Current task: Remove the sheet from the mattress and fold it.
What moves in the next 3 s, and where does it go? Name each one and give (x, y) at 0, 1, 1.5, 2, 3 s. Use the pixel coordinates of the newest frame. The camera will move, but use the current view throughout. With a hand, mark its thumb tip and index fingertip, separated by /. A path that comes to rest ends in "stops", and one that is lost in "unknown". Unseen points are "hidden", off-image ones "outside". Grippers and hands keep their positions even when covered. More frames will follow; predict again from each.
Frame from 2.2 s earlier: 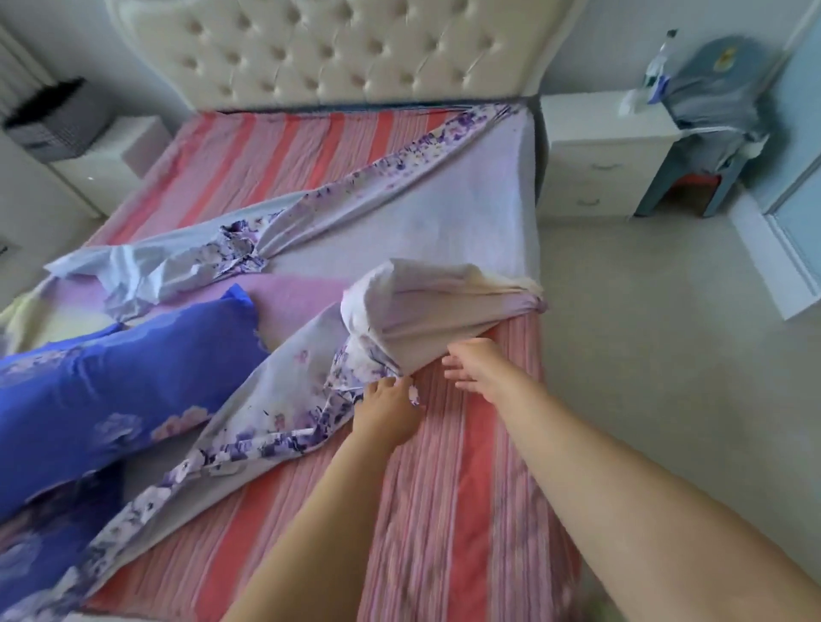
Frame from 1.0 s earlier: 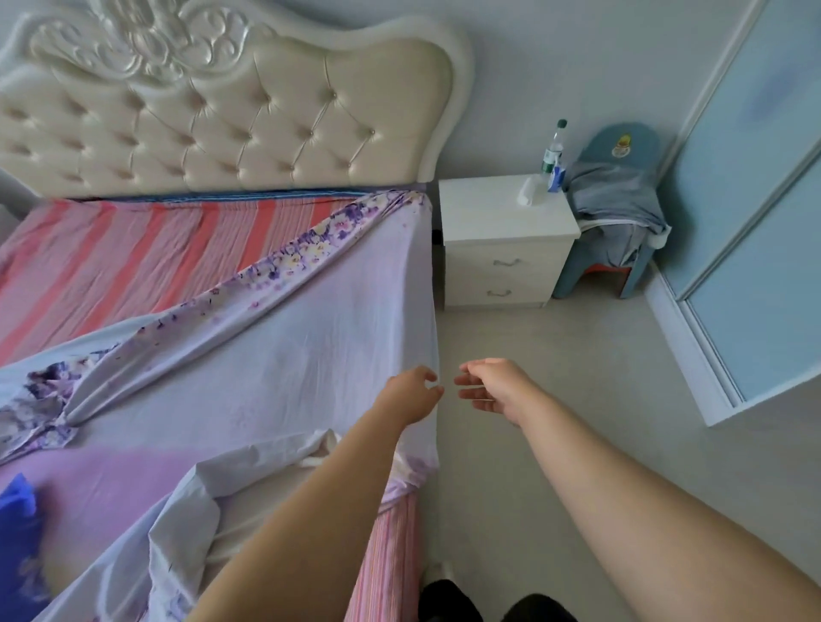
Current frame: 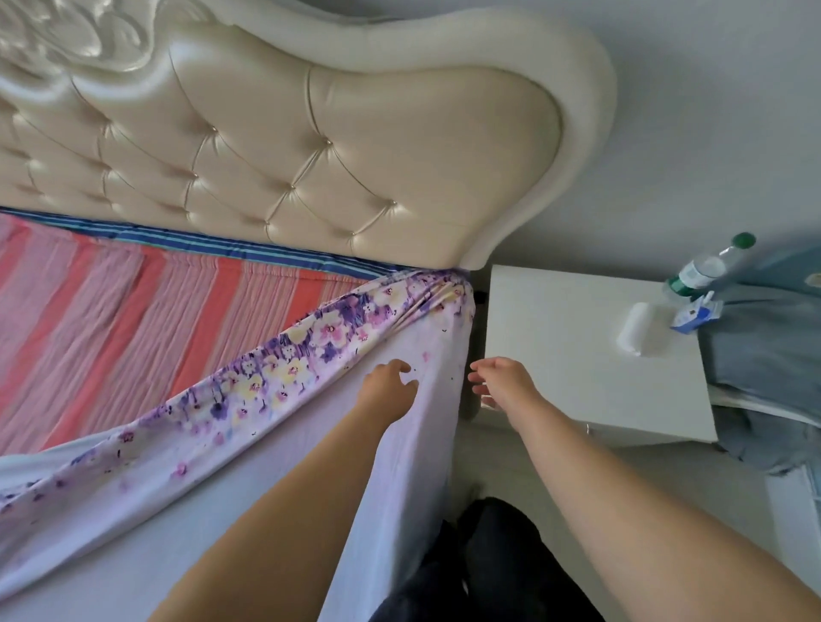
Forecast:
lilac floral fitted sheet: (218, 494) (319, 339) (339, 359) (315, 376) (300, 422)
left hand: (413, 378)/(406, 366) (412, 290)/(409, 274) (444, 301)/(436, 297) (448, 315)/(450, 309) (427, 357)/(433, 339)
right hand: (483, 366)/(471, 366) (458, 300)/(453, 302) (467, 302)/(467, 293) (459, 296)/(449, 293) (493, 345)/(482, 346)

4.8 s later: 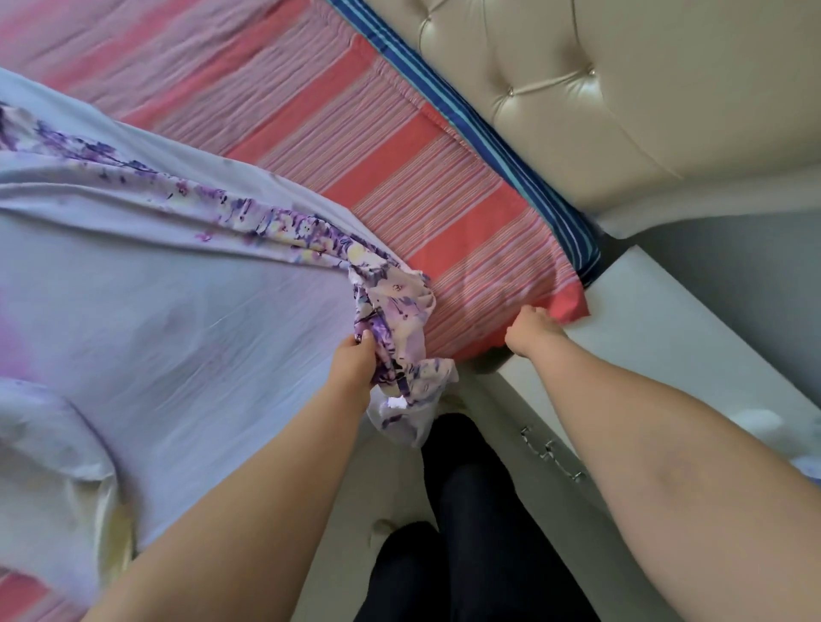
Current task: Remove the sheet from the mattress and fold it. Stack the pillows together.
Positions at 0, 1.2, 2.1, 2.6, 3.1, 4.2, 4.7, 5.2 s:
lilac floral fitted sheet: (180, 321) (141, 345) outside outside outside outside outside outside
left hand: (368, 330)/(379, 339) (344, 402)/(362, 409) outside outside unknown
right hand: (524, 336)/(531, 313) (383, 453)/(366, 418) outside outside outside outside outside outside

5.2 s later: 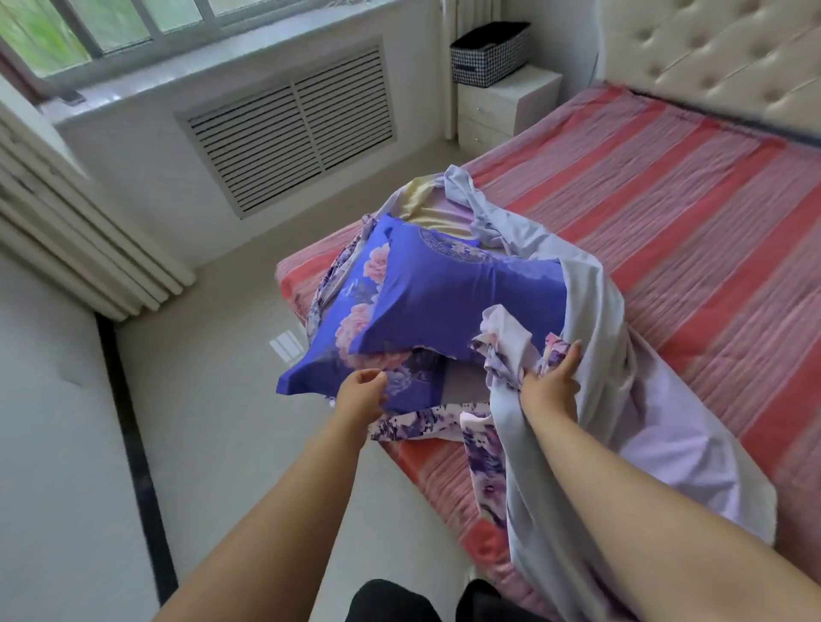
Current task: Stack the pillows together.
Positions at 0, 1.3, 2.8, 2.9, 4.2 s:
lilac floral fitted sheet: (597, 359) (479, 367) stops
blue floral pillow: (455, 292) (469, 302) (384, 398) (382, 412) (301, 360)
blue floral pillow: (353, 333) (378, 294) (315, 281) (317, 317) (201, 288)
left hand: (382, 373)/(384, 373) (375, 283)/(363, 290) (336, 253)/(330, 255) (346, 281)/(335, 286) (256, 245)/(246, 255)
right hand: (527, 369)/(571, 345) (468, 281)/(470, 312) (395, 371)/(409, 380) (394, 380)/(405, 381) (298, 315)/(298, 309)

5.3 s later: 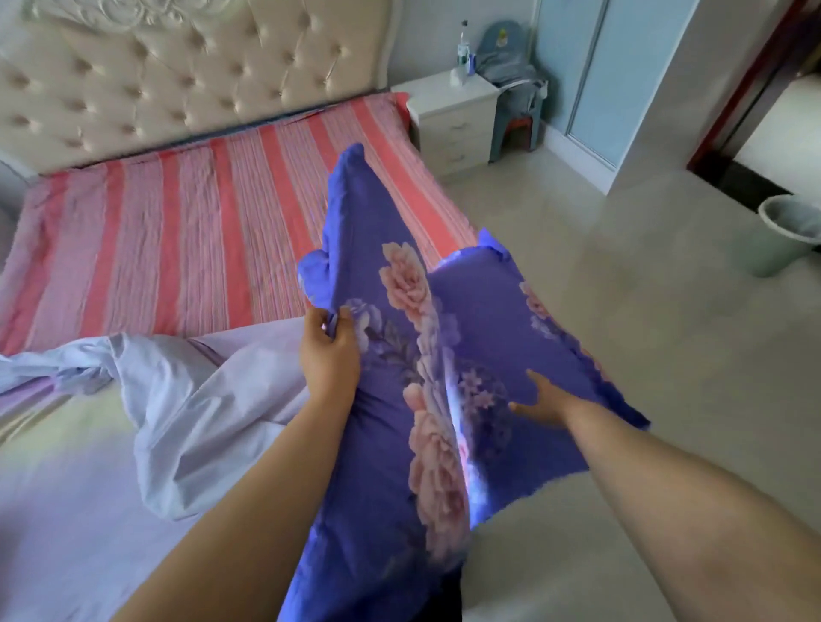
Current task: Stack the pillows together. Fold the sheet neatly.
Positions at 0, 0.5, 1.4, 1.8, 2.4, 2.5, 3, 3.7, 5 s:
lilac floral fitted sheet: (167, 436) (167, 436) (167, 436) (208, 386) (112, 433) (54, 470) outside outside outside
blue floral pillow: (520, 372) (522, 348) outside stops
blue floral pillow: (378, 398) (395, 362) (457, 357) (475, 365) (489, 368) (489, 368) (489, 368) (489, 368) (395, 443)
left hand: (341, 311)/(335, 330) (366, 241)/(367, 256) (343, 445)/(327, 414) (314, 458)/(323, 424) (209, 435)/(209, 452) (187, 430)/(188, 445) outside outside (112, 440)/(90, 452)
right hand: (494, 405)/(528, 373) (483, 372)/(501, 386) (448, 380)/(448, 354) (374, 430)/(382, 412) (342, 460)/(390, 448) (312, 484)/(362, 472) outside/(157, 607) outside (242, 449)/(247, 452)

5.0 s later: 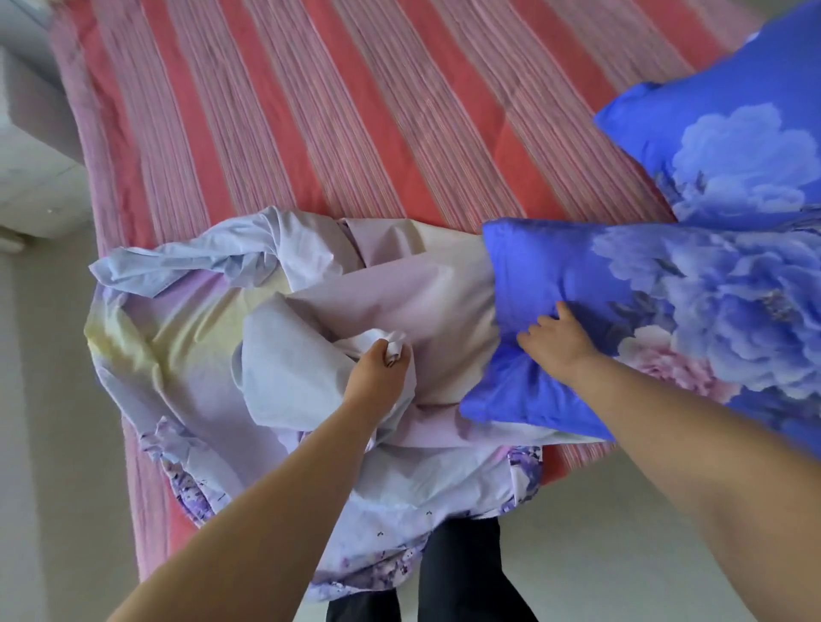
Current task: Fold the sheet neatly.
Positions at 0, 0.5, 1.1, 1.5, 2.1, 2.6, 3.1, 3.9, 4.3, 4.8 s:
lilac floral fitted sheet: (314, 378) (290, 369) (148, 441) (49, 508) outside outside outside hidden hidden outside
blue floral pillow: (680, 321) (683, 249) stops
left hand: (401, 348)/(391, 365) (336, 330)/(342, 333) (210, 428)/(229, 438) (186, 497)/(216, 464) outside outside outside outside outside outside
right hand: (545, 345)/(540, 347) (433, 244)/(455, 217) (272, 369)/(268, 377) (247, 443)/(285, 440) outside outside outside unknown

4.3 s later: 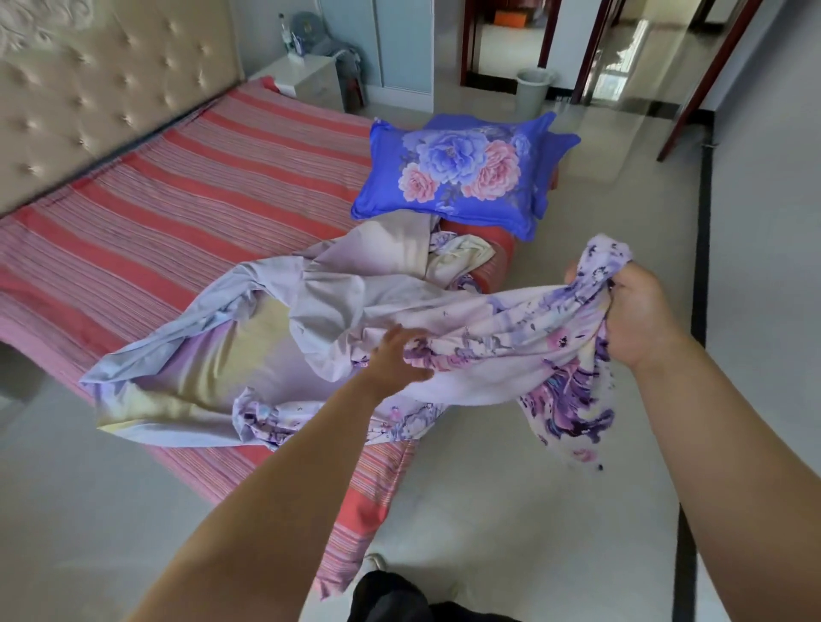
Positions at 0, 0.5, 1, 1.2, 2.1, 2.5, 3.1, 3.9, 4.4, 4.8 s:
lilac floral fitted sheet: (359, 333) (374, 340) (259, 336) (231, 330) (298, 299) (296, 197) (301, 277) (291, 279) (307, 269) (305, 286)
left hand: (436, 371)/(428, 336) (329, 347)/(321, 352) (353, 401)/(349, 395) (321, 396)/(310, 378) (281, 296)/(266, 293) (139, 108)/(149, 122) (289, 174)/(293, 181) (302, 242)/(289, 230) (327, 175)/(326, 183) (293, 268)/(295, 242)
right hand: (596, 264)/(579, 283) (611, 255)/(603, 249) (370, 350)/(367, 354) (327, 316)/(348, 313) (466, 224)/(466, 221) (382, 34)/(425, 26) (339, 276)/(334, 301) (330, 144)/(319, 158) (289, 257)/(307, 260) (327, 180)/(322, 196)

